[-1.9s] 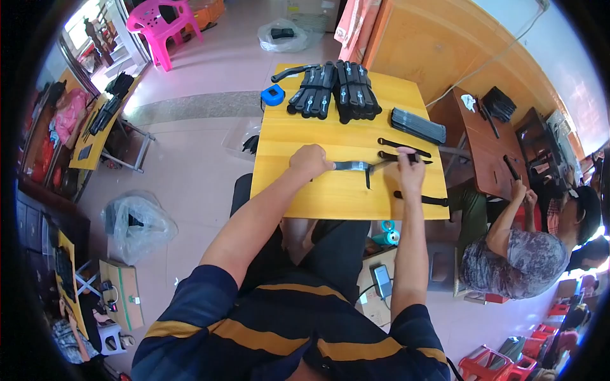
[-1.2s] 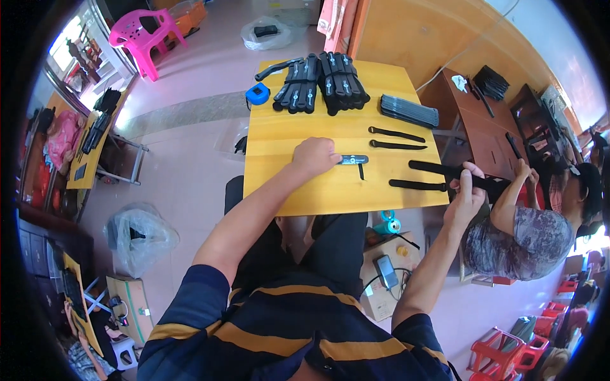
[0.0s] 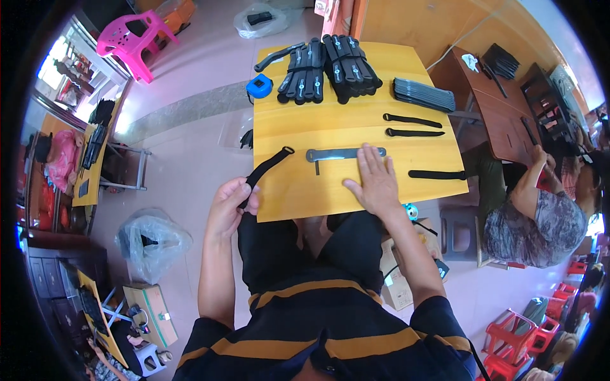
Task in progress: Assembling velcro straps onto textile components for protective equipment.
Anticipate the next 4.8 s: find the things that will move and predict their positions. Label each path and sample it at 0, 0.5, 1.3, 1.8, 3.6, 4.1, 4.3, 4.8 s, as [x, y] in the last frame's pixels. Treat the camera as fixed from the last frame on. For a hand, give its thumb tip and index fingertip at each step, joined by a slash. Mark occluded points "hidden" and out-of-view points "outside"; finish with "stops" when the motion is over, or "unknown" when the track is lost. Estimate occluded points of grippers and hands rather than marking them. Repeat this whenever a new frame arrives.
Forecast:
black velcro strap with buckle: [257, 174] [256, 183] [246, 204] [243, 214] [349, 230] [353, 188] [352, 175] [351, 164]
left hand: [247, 185]/[255, 190] [246, 194]/[255, 198] [236, 214]/[246, 218] [236, 223]/[245, 226] [302, 249]/[300, 241] [300, 195]/[303, 195] [304, 179]/[304, 176] [305, 171]/[304, 166]
right hand: [345, 181]/[362, 150] [356, 169]/[381, 142] [318, 143]/[335, 117] [339, 139]/[354, 116] [354, 223]/[337, 208] [383, 182]/[384, 175] [379, 173]/[381, 168] [384, 162]/[386, 157]

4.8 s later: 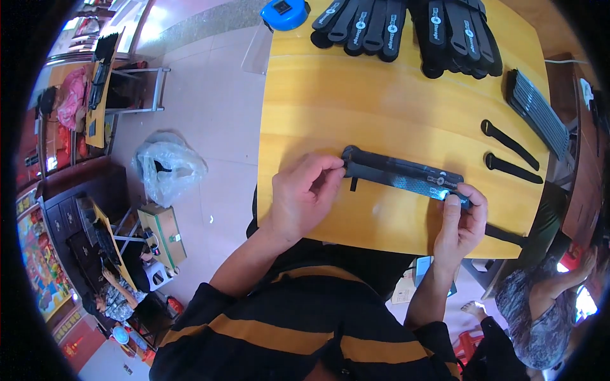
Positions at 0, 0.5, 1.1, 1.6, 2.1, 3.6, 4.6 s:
left hand: [338, 170]/[338, 164] [340, 164]/[341, 158] [341, 167]/[339, 162] [342, 166]/[340, 161] [343, 165]/[341, 162] [354, 167]/[336, 162] [354, 165]/[335, 161]
right hand: [453, 196]/[459, 188] [451, 193]/[454, 186] [450, 191]/[451, 187] [450, 192]/[450, 187] [448, 190]/[450, 186] [448, 185]/[450, 181] [393, 198]/[402, 177]

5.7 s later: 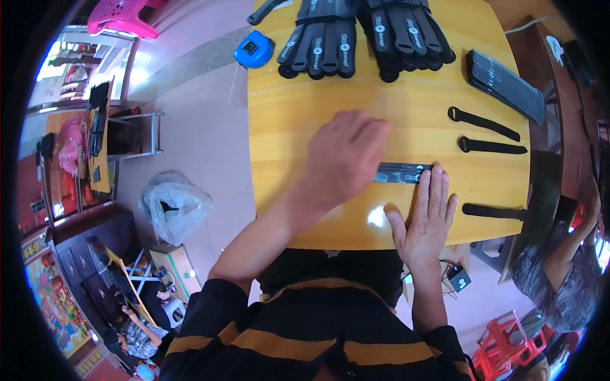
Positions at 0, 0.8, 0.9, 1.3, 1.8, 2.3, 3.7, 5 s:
black velcro strap with buckle: [494, 147] [494, 147] [494, 147] [494, 147] [494, 147] [493, 139] [370, 219] [386, 180]
left hand: [376, 139]/[379, 125] [351, 138]/[350, 113] [349, 136]/[347, 112] [350, 126]/[348, 106] [349, 126]/[347, 105] [456, 143]/[464, 125] [318, 205]/[319, 203] [326, 178]/[325, 175]
right hand: [389, 208]/[430, 172] [388, 203]/[428, 170] [386, 200]/[427, 168] [341, 200]/[375, 156] [383, 194]/[426, 163] [415, 213]/[431, 199] [398, 227]/[403, 222] [438, 178]/[439, 176]

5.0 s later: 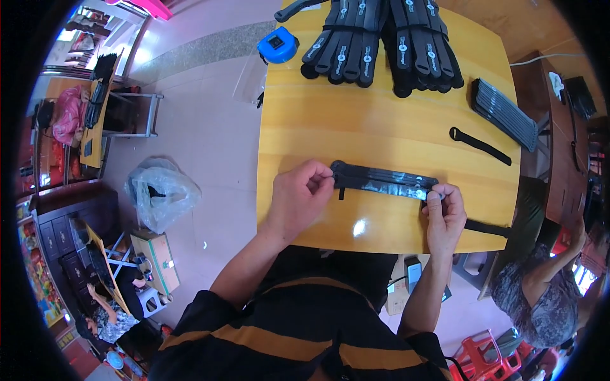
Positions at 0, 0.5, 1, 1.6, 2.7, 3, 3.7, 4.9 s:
left hand: [329, 180]/[328, 176] [330, 179]/[328, 175] [331, 178]/[329, 176] [329, 178]/[328, 176] [342, 180]/[327, 175] [342, 178]/[325, 175] [344, 173]/[327, 169] [328, 144]/[322, 144]
right hand: [433, 192]/[434, 190] [432, 190]/[433, 190] [431, 191]/[433, 190] [430, 190]/[432, 191] [428, 189]/[430, 189] [428, 188]/[431, 188] [436, 185]/[445, 188] [345, 204]/[355, 173]

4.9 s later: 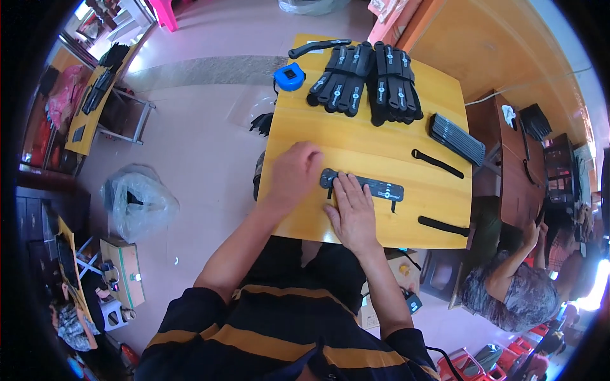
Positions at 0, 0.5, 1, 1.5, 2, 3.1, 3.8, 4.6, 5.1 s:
black velcro strap with buckle: [438, 163] [438, 163] [438, 163] [438, 163] [438, 163] [423, 178] [352, 224] [358, 214] [360, 197]
left hand: [320, 156]/[316, 156] [334, 158]/[338, 144] [335, 154]/[338, 142] [334, 152]/[340, 140] [333, 148]/[339, 139] [374, 170]/[371, 164] [352, 219]/[352, 213] [312, 202]/[311, 204] [316, 188]/[312, 190]
right hand: [329, 207]/[338, 181] [336, 219]/[355, 181] [330, 218]/[357, 178] [358, 212]/[388, 183] [402, 189]/[422, 172] [401, 183]/[401, 180] [357, 226]/[354, 224] [390, 225]/[390, 228] [401, 203]/[399, 211]

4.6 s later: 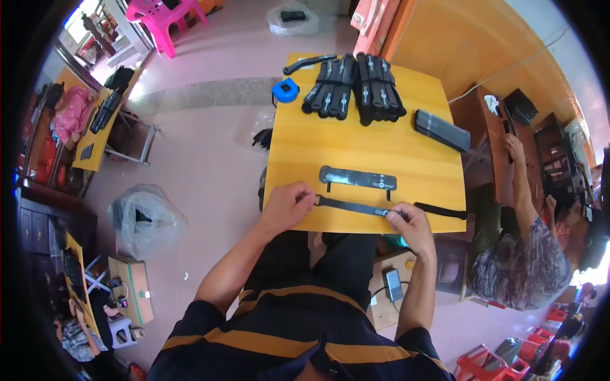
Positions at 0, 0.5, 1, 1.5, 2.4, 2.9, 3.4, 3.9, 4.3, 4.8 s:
black velcro strap with buckle: [357, 208] [359, 193] [361, 193] [357, 197] [358, 198] [358, 197] [358, 198] [359, 198] [358, 198] [358, 192]
left hand: [314, 198]/[313, 201] [317, 186]/[314, 188] [320, 185]/[316, 188] [317, 186]/[314, 190] [318, 187]/[315, 191] [318, 185]/[314, 190] stops
right hand: [388, 214]/[389, 218] [397, 194]/[396, 203] [401, 196]/[397, 204] [400, 198]/[397, 208] [401, 197]/[398, 207] [400, 196]/[398, 206] [401, 197]/[398, 207] [400, 197]/[397, 205] stops

